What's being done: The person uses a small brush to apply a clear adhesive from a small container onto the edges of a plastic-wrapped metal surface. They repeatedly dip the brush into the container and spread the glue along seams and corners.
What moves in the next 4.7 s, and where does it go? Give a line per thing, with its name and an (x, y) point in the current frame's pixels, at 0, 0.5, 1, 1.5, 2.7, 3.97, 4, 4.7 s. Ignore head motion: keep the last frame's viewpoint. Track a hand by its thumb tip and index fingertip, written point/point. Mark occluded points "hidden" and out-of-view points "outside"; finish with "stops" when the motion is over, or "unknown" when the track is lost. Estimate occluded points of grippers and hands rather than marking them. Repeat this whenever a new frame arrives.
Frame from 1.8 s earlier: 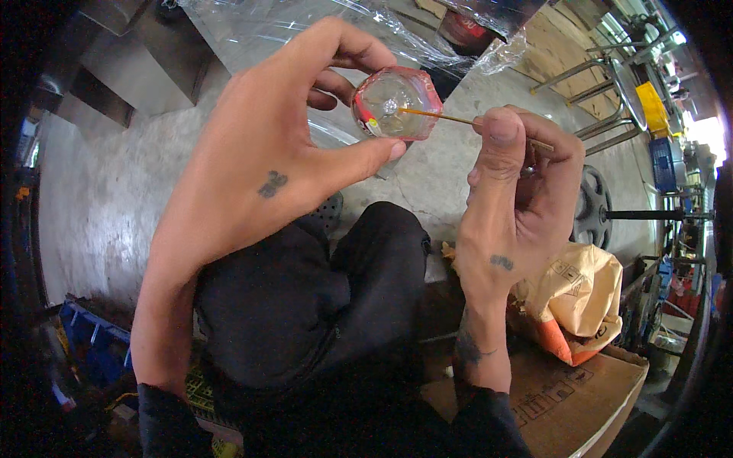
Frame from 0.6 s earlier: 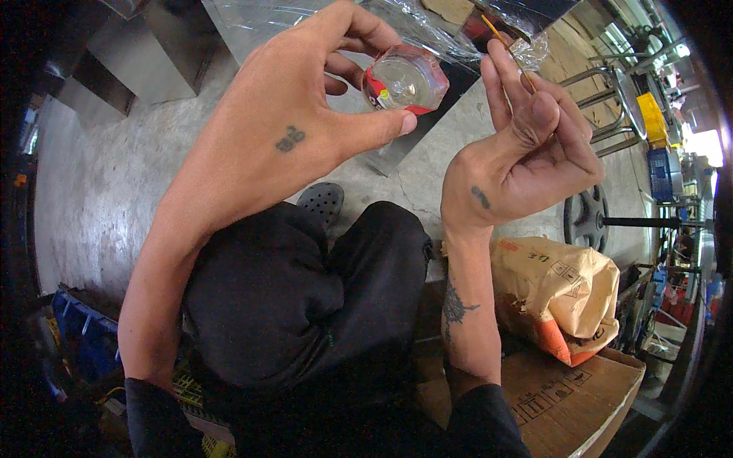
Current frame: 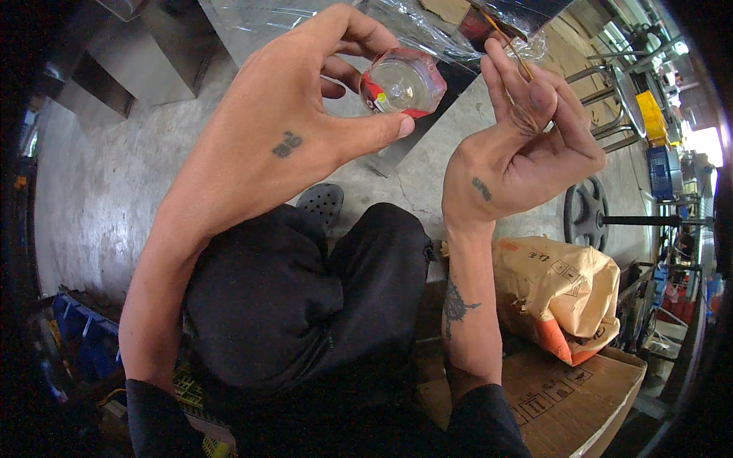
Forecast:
small clear plastic cup with red label: (402, 84) (401, 85) (396, 93) (495, 139) (668, 246) hidden hidden hidden
thin brush with orange tip: (517, 60) (512, 53) (469, 109) (522, 160) (671, 275) hidden hidden hidden
left hand: (406, 129)/(398, 52) (400, 128)/(395, 51) (387, 140)/(395, 50) (472, 193)/(493, 89) (652, 276)/(675, 204) unknown
right hand: (536, 85)/(554, 96) (527, 79)/(552, 97) (516, 118)/(526, 116) (665, 181)/(607, 107) (624, 261)/(614, 233) (662, 374)/(624, 397) (665, 381)/(626, 404) (700, 275)/(677, 310)

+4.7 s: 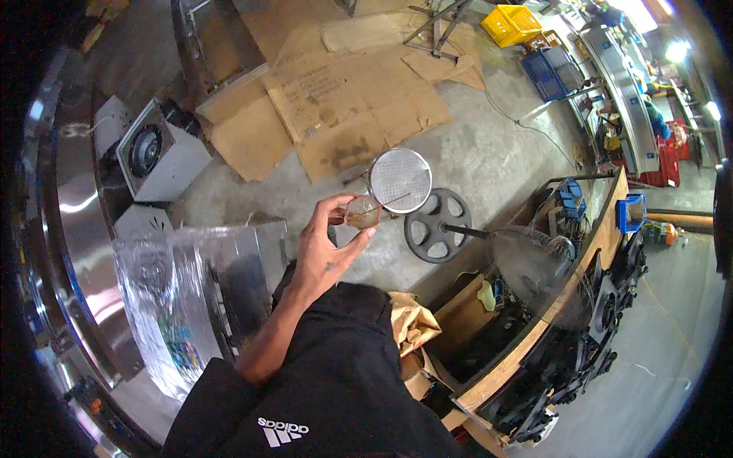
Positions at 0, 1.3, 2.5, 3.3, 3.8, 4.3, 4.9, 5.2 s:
small clear plastic cup with red label: (363, 212) (518, 107) (452, 135) (397, 244) (358, 339) (348, 378) (312, 320) (301, 310)
thin brush with orange tip: (385, 204) (527, 119) (446, 152) (387, 257) (345, 348) (335, 383) (304, 318) (293, 306)
left hand: (369, 233)/(349, 198) (507, 108)/(528, 105) (440, 125)/(470, 142) (388, 232)/(412, 253) (354, 328)/(370, 350) (345, 369)/(356, 386) (314, 311)/(314, 330) (305, 299)/(299, 315)
right hand: (404, 357)/(399, 364) (357, 179)/(339, 186) (316, 94)/(308, 93) (313, 113)/(307, 115) (340, 170)/(338, 169) (365, 185)/(363, 181) (274, 191)/(274, 190) (265, 188)/(266, 187)

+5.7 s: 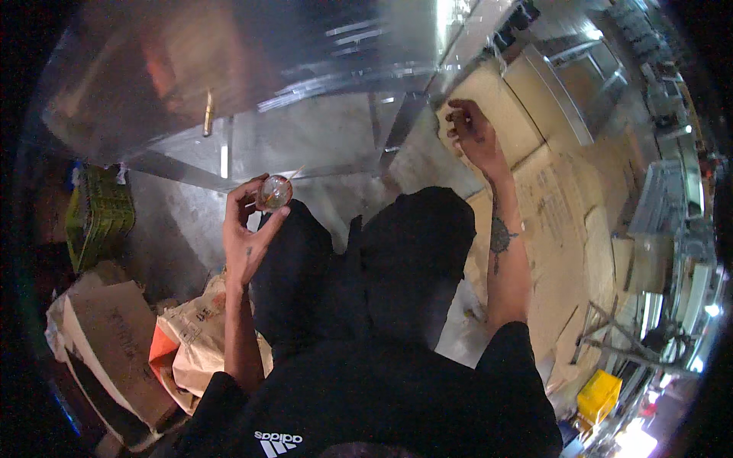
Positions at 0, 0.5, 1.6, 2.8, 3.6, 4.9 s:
small clear plastic cup with red label: (274, 194) (317, 196) (301, 224) (307, 228) (358, 211) (357, 202)
thin brush with orange tip: (304, 173) (331, 187) (310, 212) hidden (369, 204) (371, 194)
left hand: (285, 210)/(259, 183) (323, 212)/(305, 185) (310, 238)/(285, 213) (314, 245)/(290, 217) (362, 227)/(346, 197) (362, 219)/(346, 192)
right hand: (456, 116)/(450, 106) (427, 148)/(415, 117) (444, 140)/(427, 91) (461, 148)/(445, 100) (425, 146)/(398, 101) (396, 127)/(395, 88)

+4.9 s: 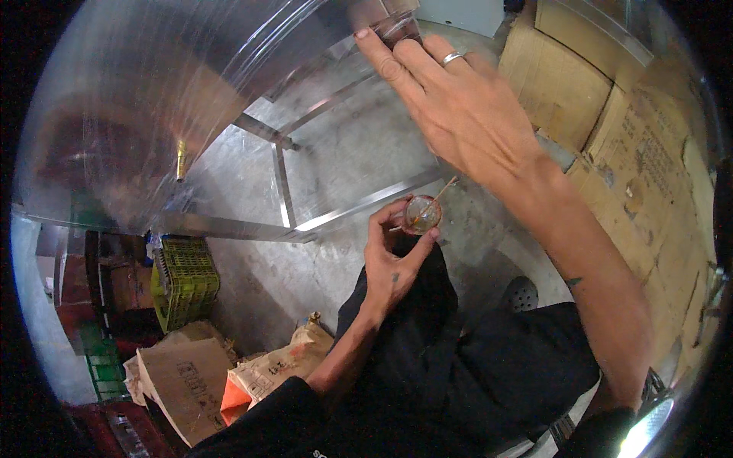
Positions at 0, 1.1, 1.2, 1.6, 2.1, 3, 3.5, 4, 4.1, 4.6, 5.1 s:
small clear plastic cup with red label: (421, 214) (421, 215) (425, 214) (438, 213) (423, 215) (435, 212) (434, 212) (430, 218) (425, 218) (410, 186) (422, 140)
thin brush with orange tip: (436, 198) (437, 198) (435, 203) (437, 200) (440, 195) (445, 203) (445, 200) (443, 203) (439, 202) (433, 162) (448, 132)
left hand: (433, 233)/(405, 204) (433, 234)/(404, 204) (437, 230)/(407, 202) (449, 230)/(421, 201) (437, 230)/(407, 201) (446, 232)/(416, 201) (445, 231)/(415, 201) (439, 238)/(410, 206) (436, 238)/(407, 206) (427, 212)/(386, 171) (441, 170)/(395, 121)
right hand: (410, 92)/(374, 41) (380, 81)/(373, 56) (369, 52)/(363, 48) (372, 31)/(370, 39) outside (386, 32)/(431, 11) (422, 16)/(430, 9) outside outside (473, 86)/(462, 64) (452, 127)/(444, 123)

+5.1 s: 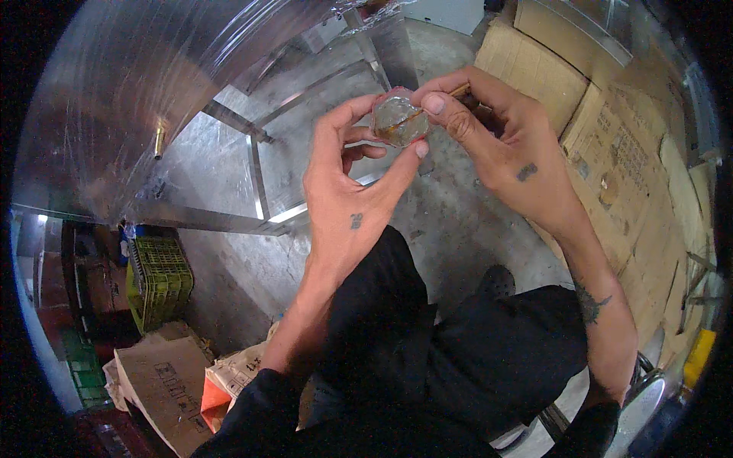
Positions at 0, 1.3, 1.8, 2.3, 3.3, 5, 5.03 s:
small clear plastic cup with red label: (400, 119) (383, 93) (369, 130) (389, 154) (393, 157) (384, 141) (384, 140)
thin brush with orange tip: (426, 109) (454, 63) (428, 13) (424, 4) (433, 3) stops
left hand: (418, 148)/(374, 101) (404, 121)/(352, 81) (390, 151)/(346, 124) (407, 171)/(368, 145) (410, 176)/(373, 147) (401, 157)/(361, 133) (401, 157)/(361, 132)
right hand: (431, 102)/(422, 101) (485, 30)/(460, 52) outside/(438, 8) outside/(433, 4) outside/(440, 1) outside/(447, 7) outside/(447, 7)

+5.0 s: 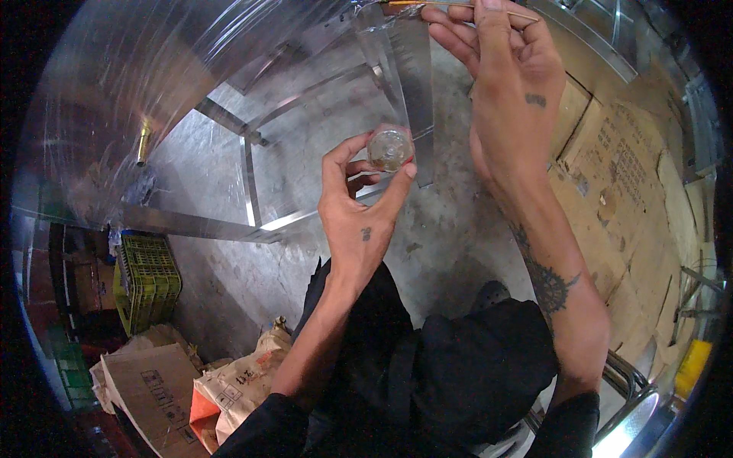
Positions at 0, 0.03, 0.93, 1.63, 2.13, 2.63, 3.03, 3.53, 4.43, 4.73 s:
small clear plastic cup with red label: (391, 149) (390, 149) (388, 148) (386, 150) (390, 150) (392, 150) (394, 151) (411, 133) (399, 138) (390, 147)
thin brush with orange tip: (463, 6) (463, 5) outside outside (459, 0) outside outside (460, 85) (408, 121) (395, 144)
left hand: (408, 168)/(366, 139) (409, 168)/(366, 139) (408, 170)/(363, 140) (406, 169)/(364, 140) (408, 173)/(365, 142) (411, 174)/(369, 143) (414, 172)/(371, 140) (429, 157)/(385, 119) (416, 158)/(376, 128) (409, 165)/(370, 137)
right hand: outside/(475, 10) outside/(475, 9) outside/(466, 1) outside/(466, 2) outside/(472, 3) outside outside/(469, 2) (461, 75)/(471, 82) (440, 32)/(433, 17) (421, 31)/(416, 8)

